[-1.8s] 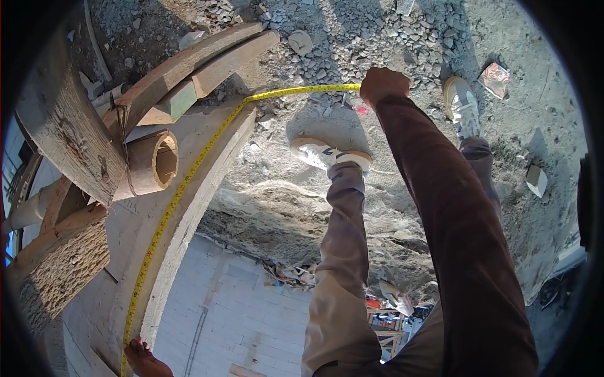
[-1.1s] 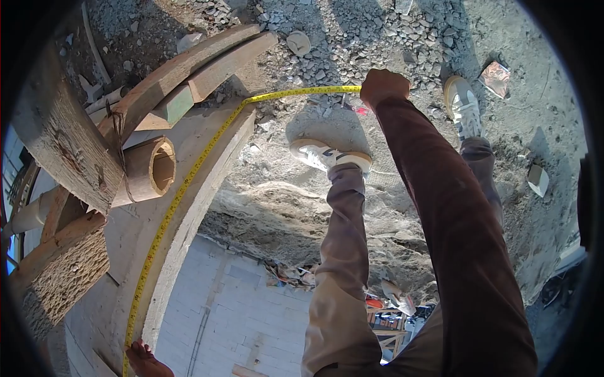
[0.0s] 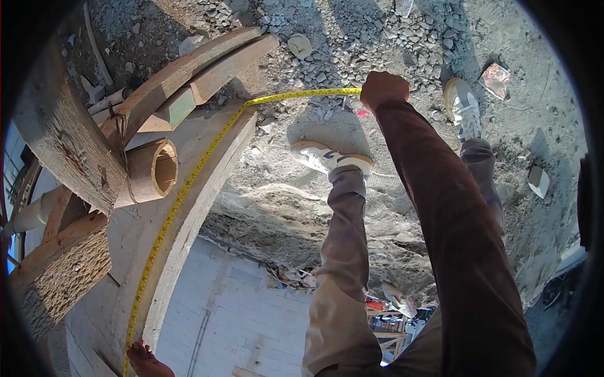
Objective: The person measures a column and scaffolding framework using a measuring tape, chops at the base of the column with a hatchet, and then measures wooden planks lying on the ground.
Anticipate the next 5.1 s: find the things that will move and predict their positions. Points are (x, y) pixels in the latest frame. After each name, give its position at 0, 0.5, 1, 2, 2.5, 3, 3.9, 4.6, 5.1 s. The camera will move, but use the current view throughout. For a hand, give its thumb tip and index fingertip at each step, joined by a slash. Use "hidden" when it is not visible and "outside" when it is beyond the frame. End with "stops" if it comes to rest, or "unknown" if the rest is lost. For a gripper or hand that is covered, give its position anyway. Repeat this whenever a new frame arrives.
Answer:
yellow tape measure: (225, 130) (222, 137) (336, 327) outside hidden hidden (559, 297) hidden hidden
left hand: (126, 350)/(131, 342) (128, 350)/(133, 342) outside unknown
right hand: (372, 90)/(377, 88) (401, 98)/(404, 98) (537, 187)/(539, 183) unknown

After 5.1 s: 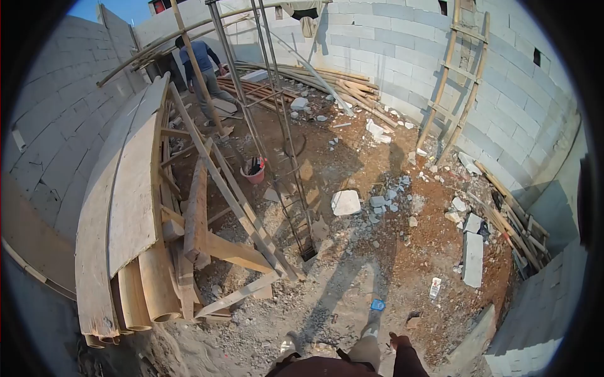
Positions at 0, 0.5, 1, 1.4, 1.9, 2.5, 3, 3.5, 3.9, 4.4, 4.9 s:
hatchet with black-wrapped wooden handle: hidden (330, 311) (355, 206) (343, 140) (315, 142) (280, 104) (255, 72) (241, 72) (232, 89) (217, 82) (210, 90)
left hand: (178, 370)/(170, 370) (339, 320)/(331, 330) (359, 200)/(354, 217) (343, 131)/(343, 145) (320, 136)/(323, 144) (282, 97)/(281, 105) (256, 64)/(255, 69) (242, 67)/(241, 70) (232, 85)/(232, 89) (217, 78)/(217, 81) (211, 88)/(213, 90)
right hand: (389, 333)/(391, 343) (429, 313)/(430, 312) (438, 252)/(437, 253) (403, 164)/(403, 166) (368, 114)/(372, 117) (325, 91)/(329, 93) (301, 90)/(303, 92) (260, 72)/(263, 74) (263, 77)/(265, 79) (242, 74)/(245, 75) (230, 70)/(233, 70)

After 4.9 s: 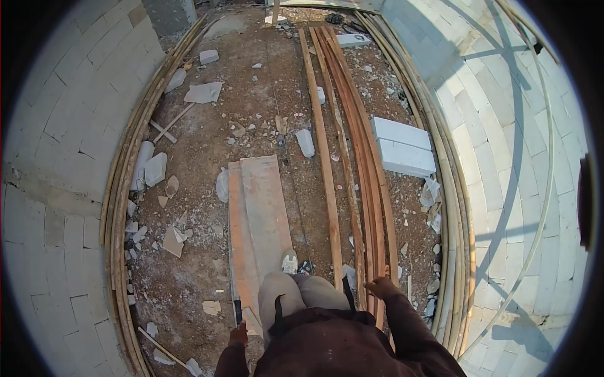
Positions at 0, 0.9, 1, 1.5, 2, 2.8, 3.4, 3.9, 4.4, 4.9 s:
yellow tape measure: hidden hidden hidden (324, 86) (315, 48) (294, 54) (306, 64) (300, 52) (297, 53) (293, 54)
hatchet with black-wrapped wooden handle: (238, 312) (219, 99) (231, 79) (274, 42) (301, 32) (297, 57) (290, 80) stops
long light-brown wooden plank: (324, 156) (324, 156) (324, 156) (324, 156) (324, 156) (324, 156) (324, 156) (317, 108) (315, 104) (312, 99)
left hand: (244, 320)/(246, 331) (222, 100)/(214, 114) (233, 80)/(224, 91) (273, 40)/(264, 44) (298, 30)/(292, 32) (295, 52)/(293, 52) (289, 77)/(290, 78) (305, 68)/(314, 66) unknown
right hand: (365, 286)/(373, 287) (340, 133)/(346, 146) (328, 131)/(334, 142) (321, 80)/(323, 91) (315, 43)/(314, 52) (295, 51)/(294, 56) (305, 61)/(306, 67) (297, 50)/(302, 54) unknown

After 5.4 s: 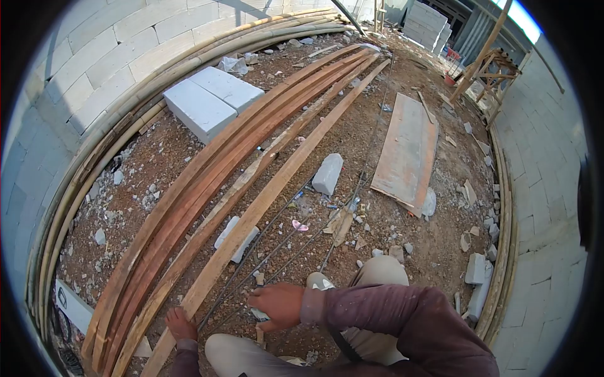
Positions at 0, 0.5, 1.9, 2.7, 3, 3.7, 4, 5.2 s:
yellow tape measure: (259, 313) (262, 310) (269, 310) (261, 306) (248, 306) (244, 318) (240, 320) (210, 320)
long light-brown wooden plank: (243, 228) (255, 239) (254, 255) (255, 254) (248, 264) (217, 308) (220, 304) (258, 262)
left hand: (194, 322)/(180, 312) (196, 339)/(184, 327) (199, 346)/(182, 335) (203, 345)/(187, 335) (204, 342)/(187, 334) (198, 345)/(187, 337) (198, 344)/(184, 334) (129, 362)/(130, 354)
right hand: (264, 326)/(257, 305) (265, 322)/(262, 302) (270, 323)/(268, 304) (263, 318)/(263, 301) (249, 318)/(247, 300) (244, 331)/(242, 314) (242, 331)/(238, 313) (271, 286)/(280, 278)

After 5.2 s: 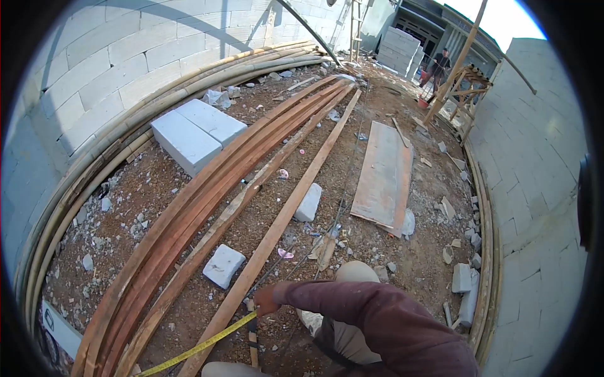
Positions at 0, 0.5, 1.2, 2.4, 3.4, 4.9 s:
yellow tape measure: (206, 344) (180, 376) outside (214, 338) (303, 245) (369, 243)
left hand: outside outside outside outside outside (205, 342)/(240, 330)
right hand: (263, 309)/(271, 301) (255, 308)/(260, 302) (235, 322)/(237, 314) (252, 287)/(253, 280) (387, 121)/(382, 120) (434, 161)/(427, 165)

